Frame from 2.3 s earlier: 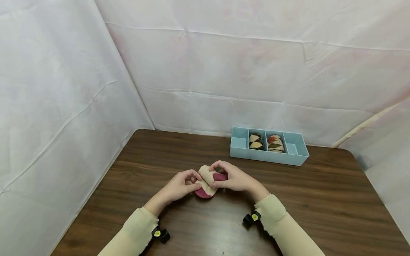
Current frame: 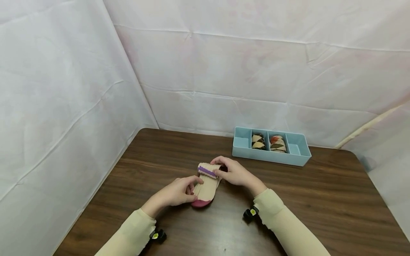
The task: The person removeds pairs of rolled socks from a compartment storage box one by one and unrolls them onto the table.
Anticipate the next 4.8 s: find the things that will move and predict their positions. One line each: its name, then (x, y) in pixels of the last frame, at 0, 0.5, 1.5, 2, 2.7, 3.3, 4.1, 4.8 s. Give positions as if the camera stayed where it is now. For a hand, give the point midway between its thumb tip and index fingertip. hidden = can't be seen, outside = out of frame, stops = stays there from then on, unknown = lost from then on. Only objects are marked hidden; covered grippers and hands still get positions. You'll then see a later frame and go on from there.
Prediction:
left hand: (199, 192) (196, 193) (195, 198) (195, 198) (195, 200) stops
right hand: (212, 168) (210, 166) (209, 162) (208, 166) (211, 153) stops

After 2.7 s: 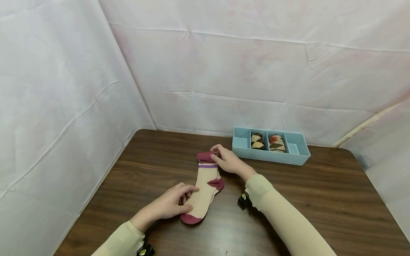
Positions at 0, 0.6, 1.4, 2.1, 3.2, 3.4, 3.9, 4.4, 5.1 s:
left hand: (195, 202) (194, 203) (194, 203) (194, 203) (194, 207) (193, 208) (191, 215) stops
right hand: (210, 154) (211, 154) (210, 150) (212, 152) (212, 158) (212, 159) (213, 161) stops

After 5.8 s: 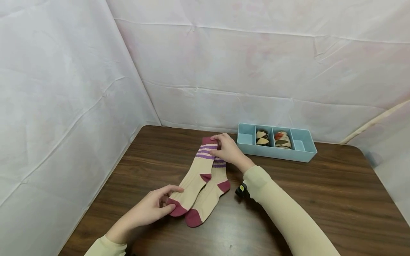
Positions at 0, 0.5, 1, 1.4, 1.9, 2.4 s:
cream sock with purple stripes: (195, 177) (190, 180) (186, 179) stops
left hand: (178, 201) (172, 205) (167, 205) stops
right hand: (209, 146) (201, 152) (199, 154) stops

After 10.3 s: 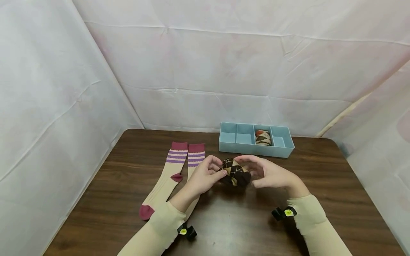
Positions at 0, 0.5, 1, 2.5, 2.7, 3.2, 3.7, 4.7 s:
brown argyle pair of socks: (236, 173) (238, 172) (238, 177) (236, 188) (237, 190) (236, 192) (238, 193) (239, 196)
left hand: (224, 169) (226, 172) (229, 181) (231, 195) (232, 199) (232, 202) (231, 202) (232, 211)

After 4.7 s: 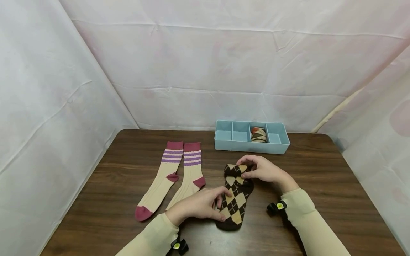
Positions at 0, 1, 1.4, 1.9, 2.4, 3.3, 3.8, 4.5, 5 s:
left hand: (228, 210) (229, 211) (229, 213) (229, 212) (230, 214) (231, 212) (232, 212) (235, 219) (235, 222)
right hand: (239, 171) (240, 167) (241, 160) (243, 159) (246, 158) (244, 163) stops

